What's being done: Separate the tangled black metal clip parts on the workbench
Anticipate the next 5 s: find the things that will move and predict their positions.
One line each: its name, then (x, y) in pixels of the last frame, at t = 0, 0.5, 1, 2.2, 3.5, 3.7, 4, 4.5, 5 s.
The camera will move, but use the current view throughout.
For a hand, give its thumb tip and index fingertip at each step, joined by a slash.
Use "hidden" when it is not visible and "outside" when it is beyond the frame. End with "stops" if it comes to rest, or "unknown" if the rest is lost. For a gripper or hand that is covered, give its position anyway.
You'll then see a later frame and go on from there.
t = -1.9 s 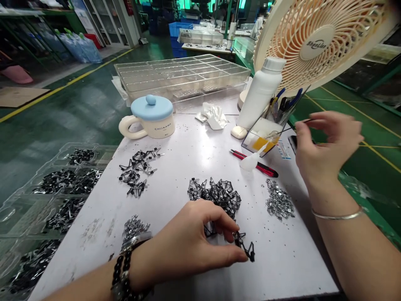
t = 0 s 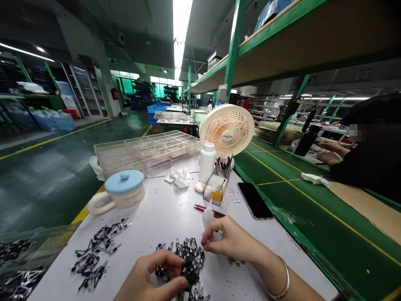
black metal clip: hidden (189, 270) (183, 278) (189, 278) (189, 276) (190, 276) (186, 273) (190, 271) (190, 276)
right hand: (200, 247)/(203, 245) (199, 252)/(199, 248) (206, 254)/(204, 249) (202, 267)/(196, 264) (197, 275)/(196, 272) (197, 277)/(201, 267) (196, 280)/(193, 247) (197, 275)/(192, 260) (194, 283)/(190, 269)

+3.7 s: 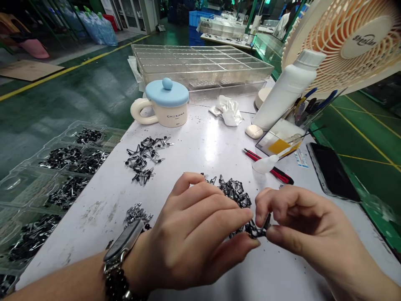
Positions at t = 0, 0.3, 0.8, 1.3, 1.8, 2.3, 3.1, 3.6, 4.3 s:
black metal clip: (259, 228) (261, 228) (261, 223) (257, 227) (258, 233) (256, 233) (260, 237) (270, 260) (272, 283)
left hand: (250, 235)/(248, 222) (253, 234)/(252, 215) (258, 232)/(256, 208) (262, 232)/(252, 228) (259, 230)/(250, 229) (260, 229)/(245, 228) (255, 242)/(260, 241) (265, 262)/(283, 274) (273, 296)/outside
right hand: (266, 232)/(279, 226) (266, 235)/(269, 197) (263, 228)/(269, 214) (257, 234)/(261, 221) (261, 231)/(260, 224) (259, 234)/(255, 215) (269, 245)/(269, 233) (279, 257)/(275, 261) (275, 272)/(278, 284)

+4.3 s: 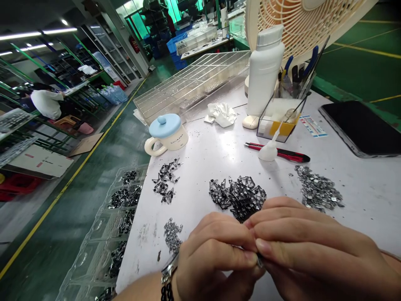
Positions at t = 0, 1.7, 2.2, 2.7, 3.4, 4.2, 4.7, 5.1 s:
thin black rod tool: (294, 107) hidden hidden (350, 81) (293, 113) (293, 113) (293, 113) hidden
black metal clip: (259, 260) (233, 213) (233, 214) (241, 214) (243, 218) (246, 221) (237, 201) hidden
left hand: (264, 270)/(270, 275) (235, 206)/(229, 212) (235, 206)/(229, 215) (243, 207)/(235, 216) (245, 220)/(236, 222) (249, 223)/(243, 218) (241, 204)/(231, 188) (205, 155)/(204, 151)

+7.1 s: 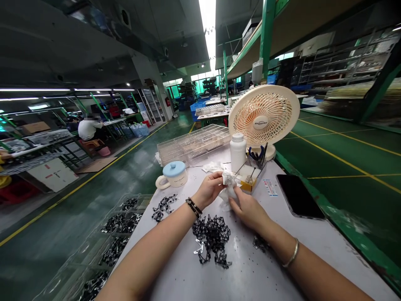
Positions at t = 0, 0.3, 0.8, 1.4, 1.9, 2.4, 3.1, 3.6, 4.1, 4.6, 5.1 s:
small translucent glue bottle: (232, 194) (232, 193) (233, 197) (235, 193) (235, 197) (235, 198) (235, 198) (240, 199) (228, 201) (209, 199) (185, 211)
crumpled white tissue: (228, 185) (211, 166) (225, 194) (226, 190) (205, 167) (215, 190) (212, 175) stops
left hand: (225, 173)/(229, 171) (204, 153)/(208, 151) (227, 179)/(229, 177) (229, 175)/(231, 173) (194, 144)/(196, 142) (205, 160)/(208, 158) (204, 141)/(203, 139) (188, 172)/(191, 180) (140, 198)/(140, 223) (138, 266)/(137, 270) outside
right hand: (227, 202)/(229, 195) (227, 203)/(230, 197) (228, 202)/(232, 199) (229, 199)/(235, 195) (229, 203)/(234, 199) (228, 203)/(235, 201) (230, 202)/(237, 201) (231, 199)/(240, 203) (226, 204)/(236, 205) (222, 199)/(228, 198) (215, 205)/(227, 196)

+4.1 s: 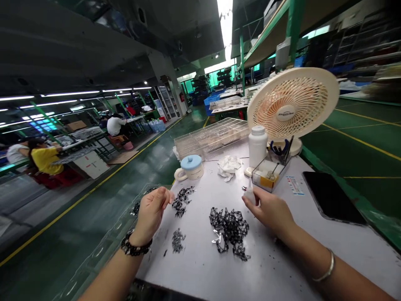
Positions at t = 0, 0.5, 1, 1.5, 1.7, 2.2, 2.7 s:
small translucent glue bottle: (249, 195) (228, 191) (212, 198) stops
left hand: (164, 186)/(164, 208) (164, 245)/(163, 248) (146, 272)/(150, 272) (166, 282)/(163, 285) (167, 284)/(163, 286) (170, 286)/(168, 288) (174, 289)/(171, 294)
right hand: (245, 197)/(255, 200) (239, 193)/(246, 192) (232, 198)/(245, 190) (171, 281)/(163, 278) (170, 284)/(164, 283) (170, 288)/(167, 289) outside/(183, 288)

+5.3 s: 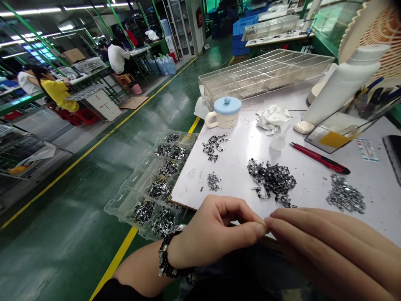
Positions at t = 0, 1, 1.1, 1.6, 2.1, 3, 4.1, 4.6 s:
left hand: (270, 231)/(262, 236) (263, 224)/(267, 226) (263, 224)/(267, 226) (260, 220)/(264, 224) (264, 220)/(269, 224) (275, 230)/(270, 237) (276, 230)/(265, 235) (245, 185)/(234, 194)
right hand: (297, 258)/(271, 229) (281, 234)/(274, 221) (282, 237)/(275, 223) (282, 238)/(271, 219) (281, 236)/(278, 221) (292, 221)/(277, 211) (293, 238)/(276, 222) (305, 218)/(294, 202)

